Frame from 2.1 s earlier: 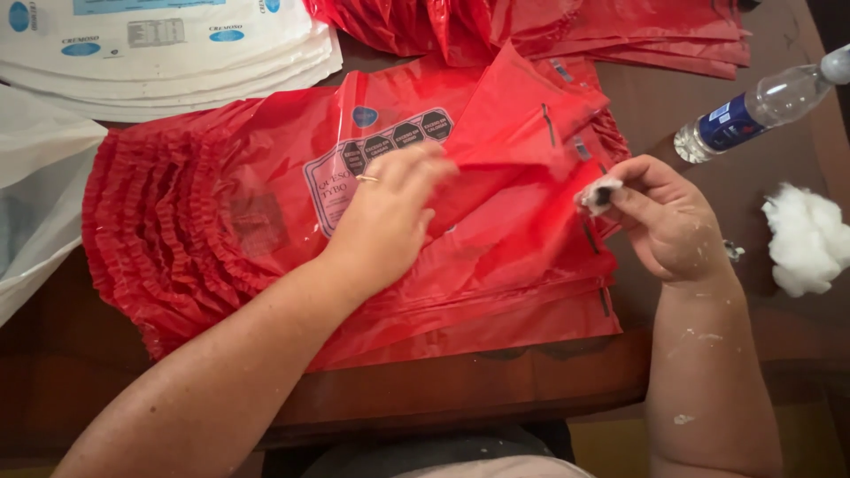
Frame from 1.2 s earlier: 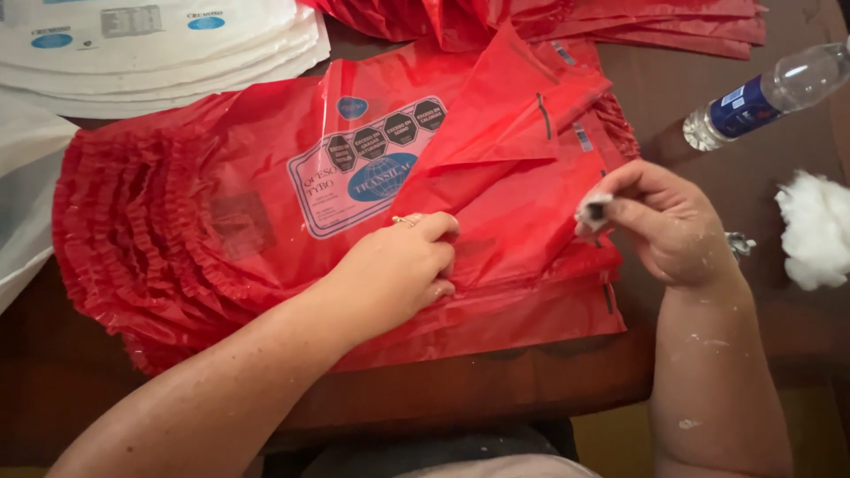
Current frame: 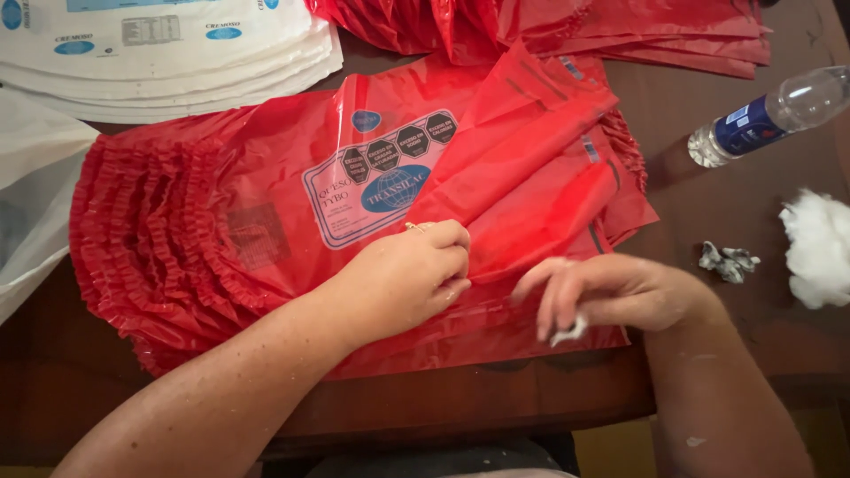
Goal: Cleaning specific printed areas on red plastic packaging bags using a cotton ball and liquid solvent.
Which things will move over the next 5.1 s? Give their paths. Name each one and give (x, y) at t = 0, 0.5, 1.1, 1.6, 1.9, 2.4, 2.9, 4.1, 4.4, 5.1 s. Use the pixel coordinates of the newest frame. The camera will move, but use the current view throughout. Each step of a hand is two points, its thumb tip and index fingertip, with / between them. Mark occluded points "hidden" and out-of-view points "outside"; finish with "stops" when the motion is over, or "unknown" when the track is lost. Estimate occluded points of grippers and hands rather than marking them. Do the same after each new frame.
small white cotton wad: (568, 331) (610, 237) (631, 202) (655, 191) (581, 216) (485, 258) (504, 253) (535, 237) (459, 257) (503, 195)
left hand: (465, 284)/(449, 280) (466, 312)/(462, 271) (464, 281)/(469, 244) (445, 218)/(444, 224) (423, 213)/(442, 198) (445, 302)/(466, 233) (448, 302)/(465, 223) (446, 299)/(462, 215) (445, 300)/(462, 214) (444, 264)/(454, 188)
right hand: (578, 318)/(567, 332) (623, 231)/(611, 228) (650, 202)/(648, 188) (672, 186)/(674, 175) (589, 218)/(580, 209) (497, 260)/(485, 252) (526, 256)/(514, 252) (554, 237)/(539, 237) (481, 263)/(465, 258) (508, 196)/(501, 181)

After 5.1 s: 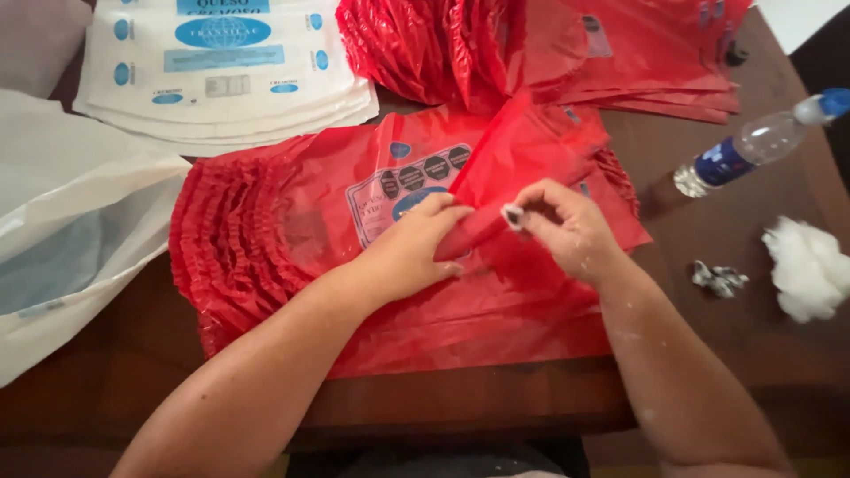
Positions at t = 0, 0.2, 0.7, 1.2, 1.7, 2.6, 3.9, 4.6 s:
small white cotton wad: (513, 215) (506, 225) (494, 243) (504, 260) (504, 246) (493, 233) stops
left hand: (462, 276)/(471, 211) (442, 257)/(446, 195) (491, 263)/(488, 227) (488, 248)/(499, 252) (492, 255)/(481, 235) (485, 238)/(481, 235) stops
right hand: (517, 217)/(511, 203) (512, 226)/(504, 212) (498, 247)/(497, 229) (514, 255)/(487, 219) (502, 265)/(503, 208) (500, 238)/(501, 233) (493, 236)/(494, 226) (492, 240)/(492, 230)

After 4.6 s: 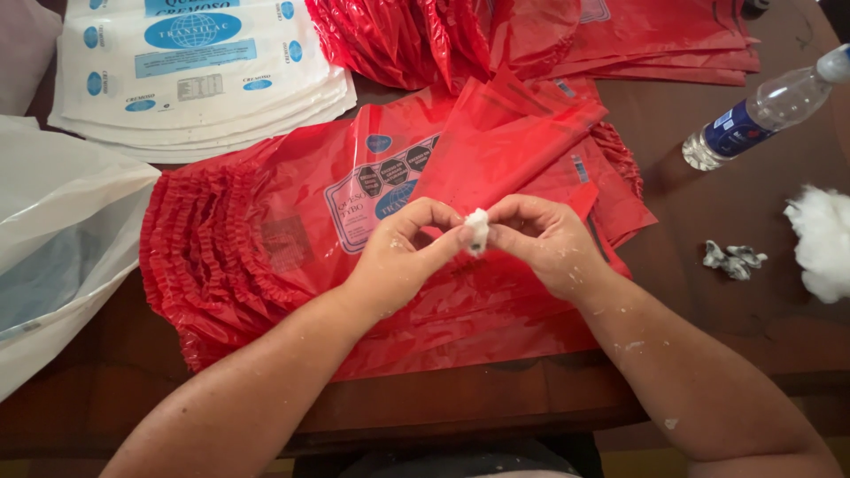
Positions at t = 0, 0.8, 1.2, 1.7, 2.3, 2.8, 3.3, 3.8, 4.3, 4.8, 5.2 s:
small white cotton wad: (475, 230) (475, 218) (493, 213) (485, 252) (543, 253) (555, 202) (532, 310) (540, 273) (501, 193) (530, 180) outside
thick bunch of red plastic bags: (373, 199) (373, 199) (373, 199) (373, 199) (373, 199) (378, 197) (378, 195) (382, 194) (403, 196) (412, 190) (504, 117)
left hand: (472, 233)/(465, 230) (476, 239)/(468, 216) (461, 234)/(454, 200) (468, 295)/(471, 204) (467, 324)/(477, 207) (443, 298)/(436, 277) (437, 249)/(429, 244) (438, 256)/(407, 189) (457, 267)/(476, 265) (363, 281)/(368, 276) (396, 91)/(406, 64)
right hand: (479, 230)/(479, 219) (469, 245)/(478, 209) (499, 219)/(502, 196) (494, 259)/(481, 239) (562, 246)/(552, 243) (551, 207)/(558, 196) (529, 312)/(529, 313) (546, 276)/(536, 259) (511, 200)/(508, 193) (559, 164)/(547, 150) outside

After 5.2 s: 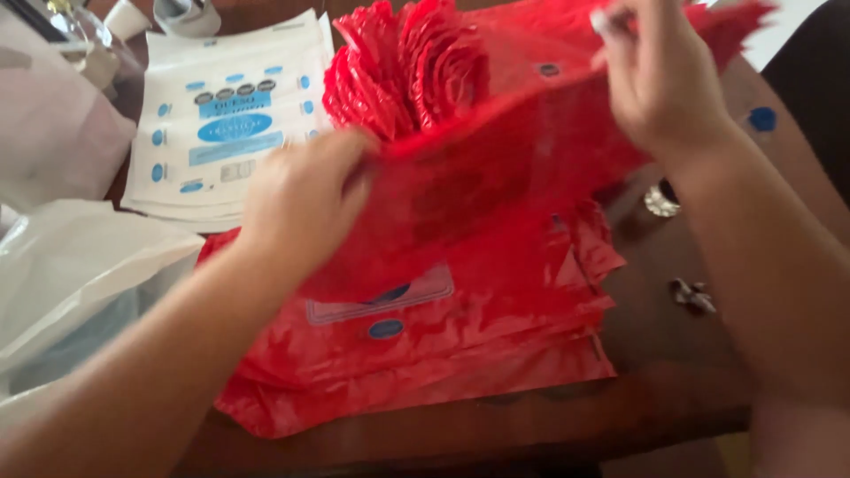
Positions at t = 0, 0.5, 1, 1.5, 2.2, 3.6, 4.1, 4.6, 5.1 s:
small white cotton wad: (602, 21) (581, 131) (568, 201) (542, 247) (591, 240) (481, 220) (429, 311) (456, 296) (487, 296)
thick bunch of red plastic bags: (471, 179) (555, 48) (486, 112) stops
thin bunch of red plastic bags: (392, 295) (392, 295) (392, 295) (392, 295) (331, 273) (321, 276) stops
left hand: (361, 177)/(368, 157) (493, 45)/(497, 49) (477, 160)/(500, 138) (424, 355)/(432, 308) (413, 294)/(413, 289) (408, 296)/(401, 294) (425, 331)/(418, 279) (427, 334)/(416, 273) (427, 333)/(416, 270)
right hand: (610, 26)/(609, 17) (688, 35)/(684, 28) (568, 203)/(574, 196) (538, 248)/(544, 242) (596, 243)/(602, 239) (478, 223)/(479, 214) (436, 309)/(430, 307) (465, 291)/(462, 293) (492, 281)/(489, 290)

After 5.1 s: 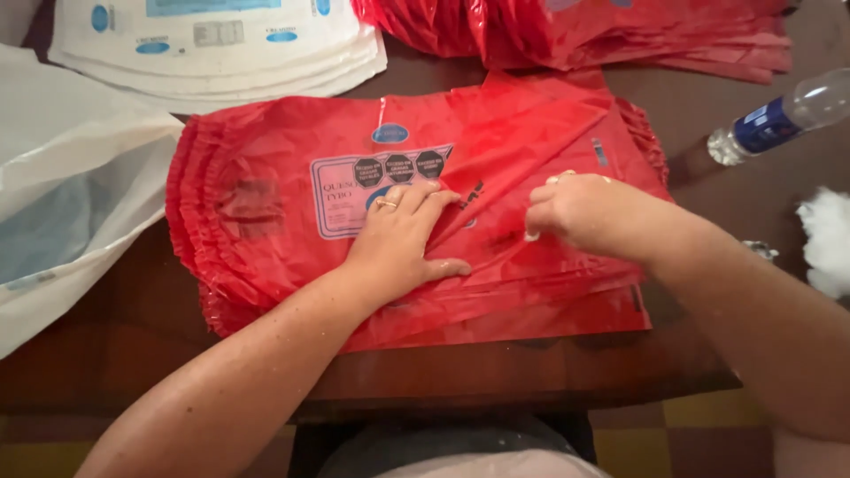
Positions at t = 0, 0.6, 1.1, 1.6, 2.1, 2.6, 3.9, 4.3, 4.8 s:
small white cotton wad: (531, 236) (515, 230) (529, 223) (517, 249) (506, 256) stops
gray ink-stained cotton wad: (761, 250) (761, 250) (761, 250) (761, 250) (740, 252) (731, 250) hidden (480, 205) (484, 198)
thin bunch of red plastic bags: (393, 189) (396, 190) (397, 188) (400, 187) (388, 190) (393, 187) (406, 177) stops
left hand: (465, 271)/(458, 198) (464, 273)/(457, 197) (469, 276)/(455, 197) (466, 274)/(458, 196) (469, 270)/(457, 199) (467, 256)/(457, 202) (471, 228)/(485, 147) (470, 249)/(474, 193) (474, 249)/(499, 172)
right hand: (545, 221)/(539, 231) (530, 222)/(527, 229) (546, 225)/(537, 226) (541, 251)/(528, 249) (727, 276)/(746, 243) (752, 259)/(753, 240) (484, 200)/(477, 194) (482, 205)/(476, 195) (473, 218)/(475, 218)

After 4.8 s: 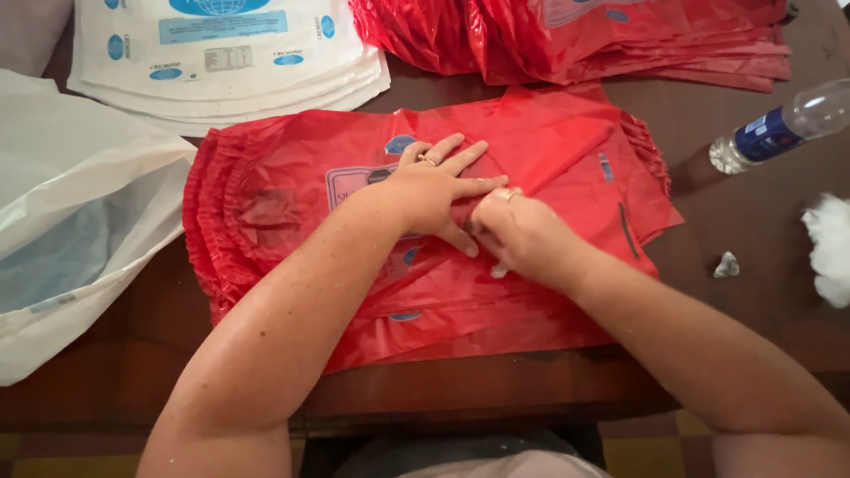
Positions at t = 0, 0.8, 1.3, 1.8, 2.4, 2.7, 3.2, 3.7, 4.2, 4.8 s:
gray ink-stained cotton wad: (486, 208) (496, 197) (545, 167) (502, 203) (470, 220) (521, 179) (660, 155) (773, 227) (797, 217) (797, 217)
thin bunch of red plastic bags: (409, 186) (412, 186) (415, 184) (415, 185) (413, 186) (413, 187) (413, 185) (416, 188) (421, 191) (453, 190)
left hand: (476, 259)/(499, 182) (479, 260)/(499, 183) (481, 263)/(502, 177) (481, 261)/(498, 172) (476, 264)/(500, 171) (478, 262)/(499, 171) (478, 261)/(501, 165) (486, 229)/(492, 141) (468, 273)/(426, 242) (389, 267)/(393, 232)
right hand: (474, 228)/(476, 228) (495, 199)/(500, 191) (543, 147)/(539, 127) (496, 216)/(490, 183) (487, 225)/(474, 223) (525, 187)/(511, 179) (649, 160)/(667, 149) (765, 227)/(775, 210) (520, 270)/(518, 252) (567, 144)/(544, 125)

